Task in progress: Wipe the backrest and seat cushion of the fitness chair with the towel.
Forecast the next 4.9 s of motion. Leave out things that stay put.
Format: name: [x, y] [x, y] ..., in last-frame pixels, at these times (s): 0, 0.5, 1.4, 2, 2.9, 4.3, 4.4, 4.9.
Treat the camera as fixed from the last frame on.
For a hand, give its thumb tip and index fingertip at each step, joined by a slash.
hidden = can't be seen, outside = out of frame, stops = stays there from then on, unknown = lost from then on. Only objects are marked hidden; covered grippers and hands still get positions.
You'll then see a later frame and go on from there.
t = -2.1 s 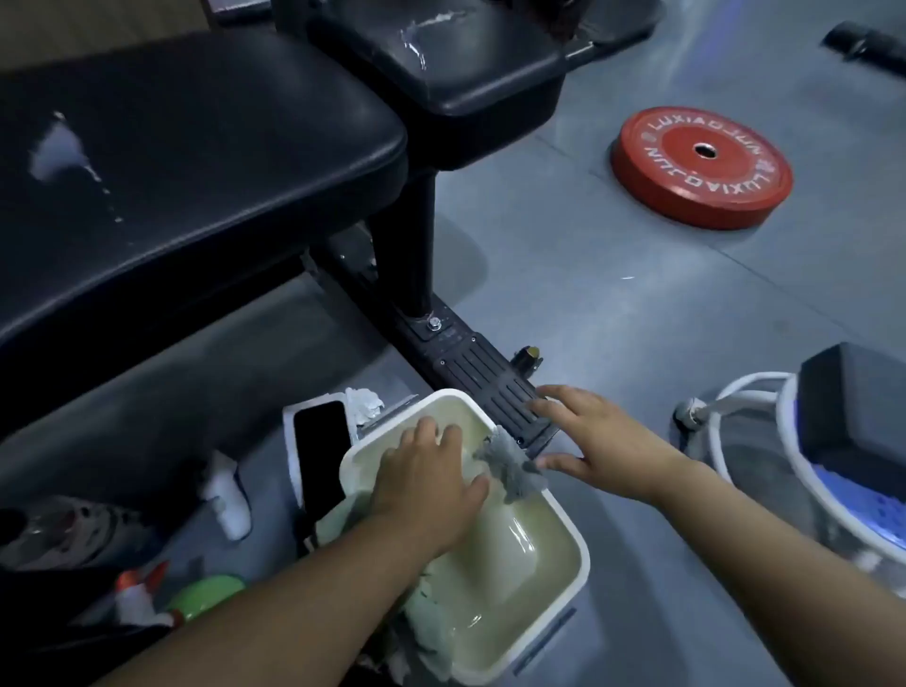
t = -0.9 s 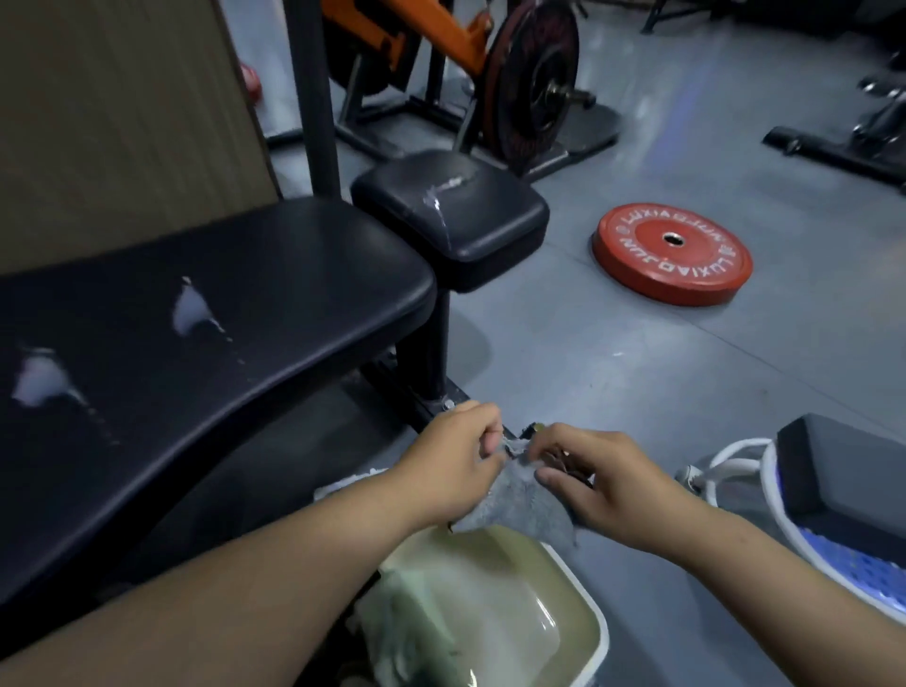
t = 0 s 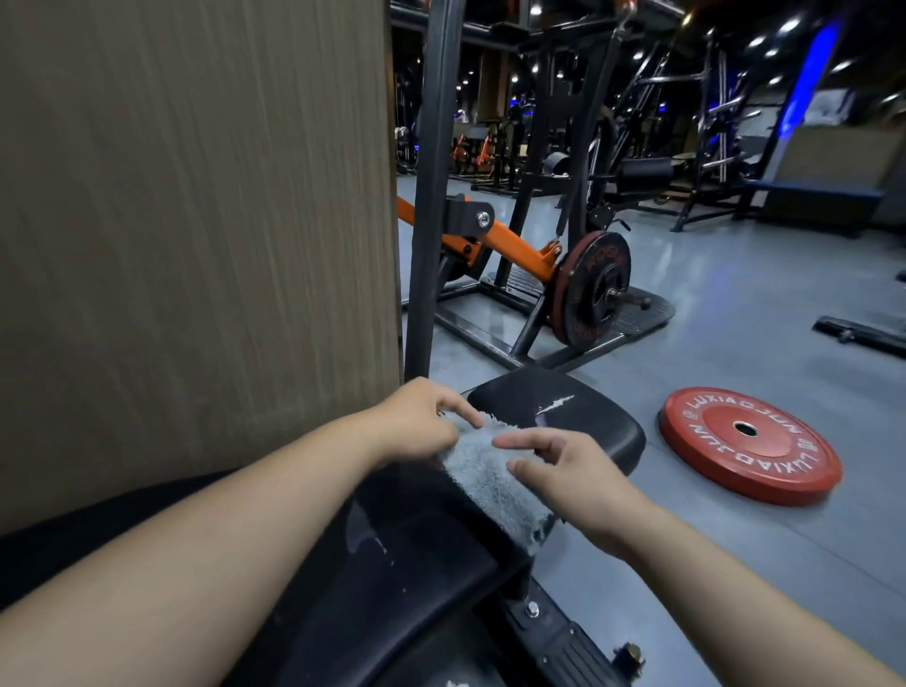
small grey towel: [495, 479] [496, 483] [454, 460] [546, 434] [556, 425] [558, 448] [557, 448] [474, 400]
left hand: [442, 437]/[486, 427] [471, 482]/[428, 427] [484, 532]/[418, 451] [484, 531]/[418, 449] [485, 531]/[420, 451] [513, 491]/[460, 424] stops
right hand: [515, 460]/[497, 442] [507, 466]/[488, 440] [446, 454]/[439, 421] [568, 388]/[546, 408] [541, 455]/[530, 435] [549, 466]/[539, 419] [551, 463]/[537, 420] [477, 402]/[471, 376]

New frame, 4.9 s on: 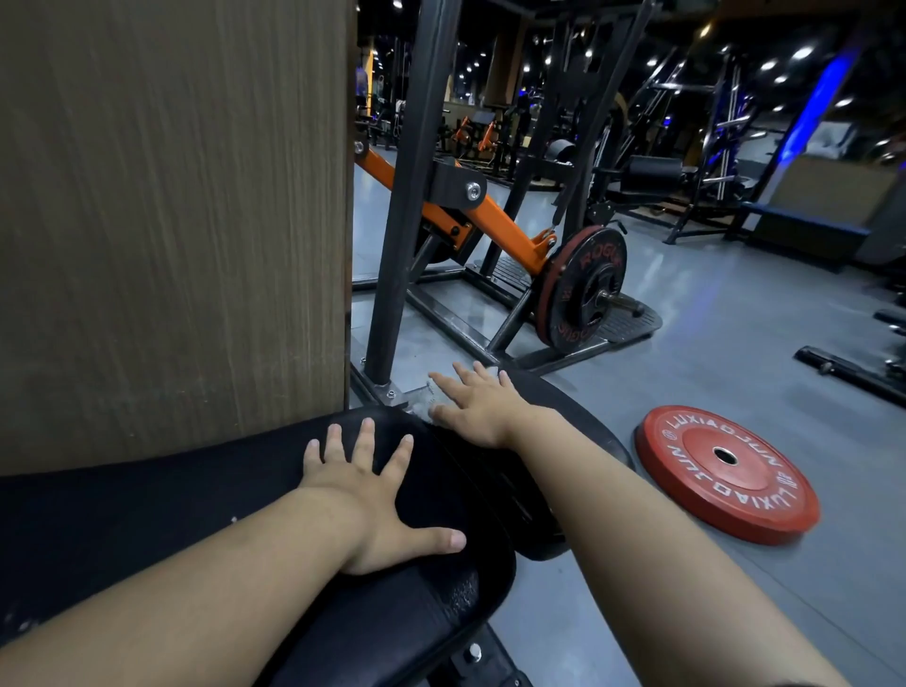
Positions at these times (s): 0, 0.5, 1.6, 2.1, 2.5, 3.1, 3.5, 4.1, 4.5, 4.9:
small grey towel: [432, 401] [535, 478] [576, 460] [450, 402] [420, 398] [485, 377] [541, 391] [605, 461] [556, 495] [505, 480]
right hand: [435, 404]/[433, 370] [544, 478]/[550, 415] [573, 502]/[565, 450] [448, 425]/[431, 398] [436, 382]/[432, 386] [501, 378]/[481, 377] [564, 408]/[540, 388] [613, 500]/[605, 457] [551, 535]/[544, 487] [521, 515]/[502, 465]

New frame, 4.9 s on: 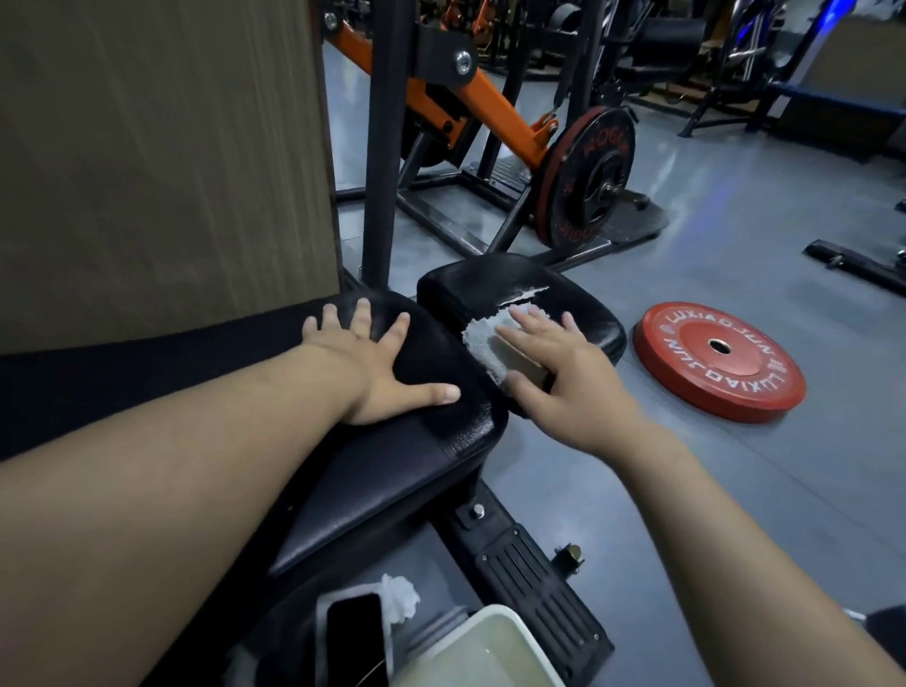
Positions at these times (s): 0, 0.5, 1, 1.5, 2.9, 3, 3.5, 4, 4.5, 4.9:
small grey towel: [498, 344] [445, 280] [469, 312] [367, 374] [345, 344] [367, 393] [397, 403] [388, 389] [321, 385] [372, 369]
left hand: [460, 389]/[404, 311] [457, 388]/[404, 311] [447, 385]/[400, 310] [345, 358]/[343, 355] [317, 274]/[325, 267] [342, 298]/[350, 290] [348, 325]/[347, 318] [322, 309]/[315, 288] [175, 531]/[148, 357] [182, 536]/[157, 361]
right hand: [513, 373]/[495, 332] [436, 296]/[444, 257] [469, 314]/[480, 332] [350, 385]/[355, 399] [352, 372]/[369, 362] [375, 398]/[406, 386] [379, 327]/[403, 343] [362, 292]/[360, 277] [316, 380]/[306, 318] [352, 341]/[326, 325]

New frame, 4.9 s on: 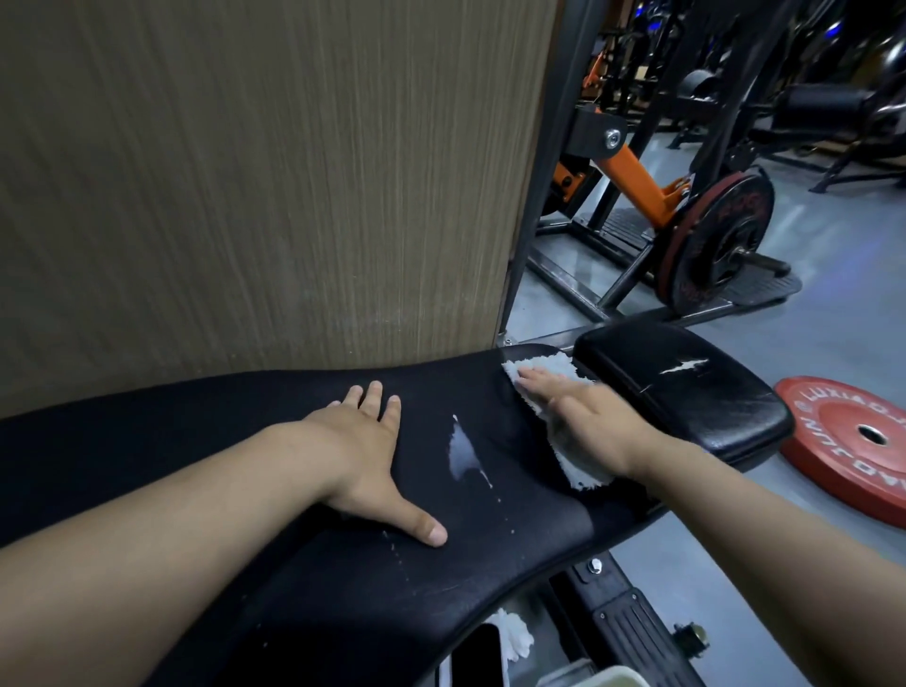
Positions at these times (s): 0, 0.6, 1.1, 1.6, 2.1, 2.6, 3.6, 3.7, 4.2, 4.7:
small grey towel: [558, 421] [496, 449] [507, 447] [470, 443] [371, 464] [421, 447] [521, 422] [528, 418] [387, 452] [227, 507]
left hand: [439, 537]/[398, 391] [439, 536]/[393, 389] [360, 570]/[328, 400] [353, 585]/[328, 404] [357, 577]/[314, 406] [356, 577]/[312, 404] [351, 584]/[312, 410] [351, 580]/[310, 409] [224, 527]/[220, 438] outside/[11, 493]
right hand: [547, 395]/[517, 376] [468, 433]/[468, 382] [485, 428]/[471, 378] [443, 442]/[433, 385] [345, 465]/[338, 406] [430, 435]/[407, 389] [512, 413]/[512, 369] [521, 408]/[525, 366] [367, 444]/[373, 390] [193, 503]/[208, 433]

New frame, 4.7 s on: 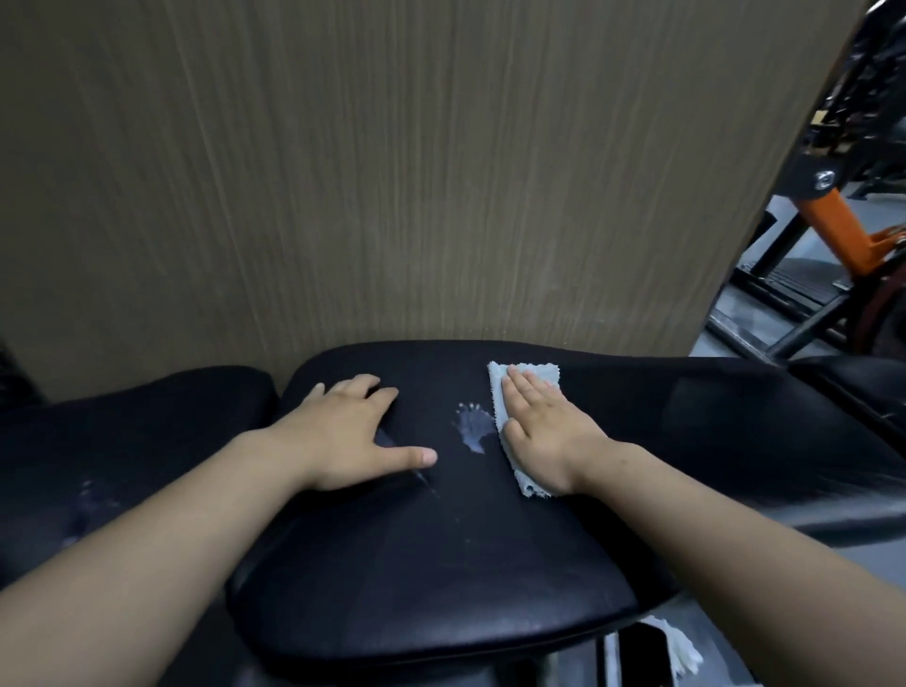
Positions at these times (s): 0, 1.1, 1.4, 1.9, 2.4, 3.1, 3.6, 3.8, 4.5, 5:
small grey towel: [524, 425] [399, 428] [566, 421] [410, 436] [329, 410] [547, 403] [693, 401] [587, 391] [306, 491] [389, 571]
left hand: [432, 456]/[395, 384] [347, 518]/[310, 397] [358, 523]/[315, 397] [339, 509]/[309, 396] [319, 506]/[295, 398] [420, 490]/[390, 392] [426, 497]/[398, 392] [428, 493]/[398, 389] [216, 462]/[269, 418] [285, 500]/[318, 441]
right hand: [510, 414]/[508, 372] [380, 418]/[390, 374] [550, 410]/[555, 371] [387, 426]/[397, 378] [307, 400]/[308, 358] [534, 391]/[531, 355] [678, 391]/[677, 359] [573, 378]/[577, 348] [283, 488]/[287, 424] [364, 586]/[378, 487]

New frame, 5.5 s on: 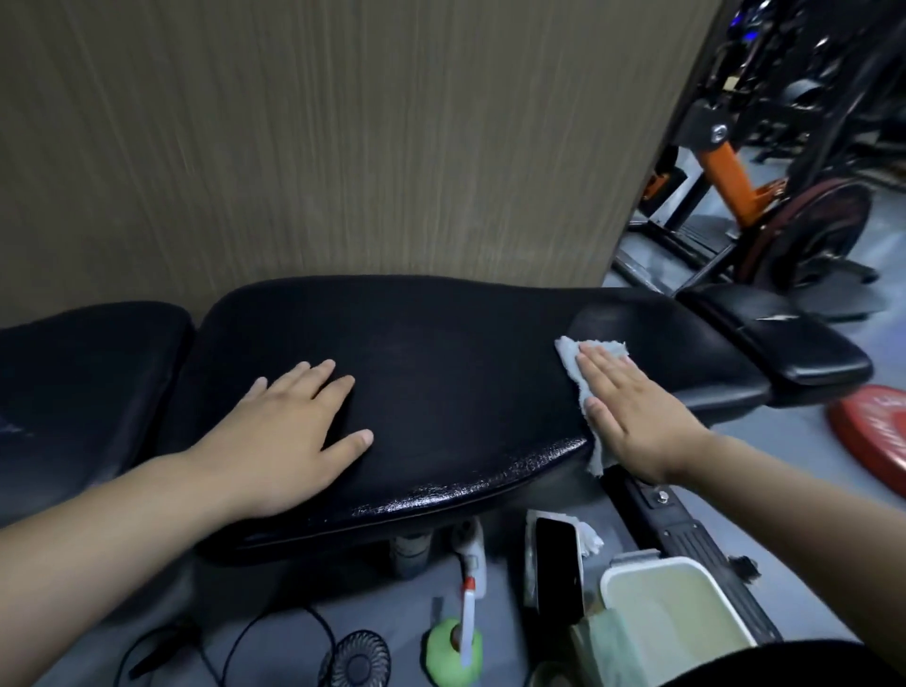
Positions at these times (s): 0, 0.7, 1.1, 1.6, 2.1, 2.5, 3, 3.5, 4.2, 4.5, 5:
small grey towel: [589, 394] [624, 393] [701, 372] [670, 370] [662, 328] [624, 310] [543, 316] [470, 311] [335, 310] [283, 316] [212, 350]
left hand: [370, 426]/[352, 365] [399, 411]/[384, 362] [566, 375]/[541, 322] [616, 387]/[579, 329] [601, 386]/[559, 321] [608, 380]/[565, 321] [584, 374]/[551, 320] [413, 316]/[379, 280] [265, 344]/[237, 295] [210, 329]/[214, 332] [94, 363]/[134, 364]
right hand: [585, 395]/[584, 351] [630, 398]/[612, 350] [703, 369]/[686, 333] [672, 366]/[652, 326] [654, 318]/[648, 288] [612, 285]/[626, 300] [529, 290]/[546, 298] [452, 288]/[465, 294] [310, 283]/[323, 288] [257, 288]/[270, 293] [168, 322]/[208, 336]

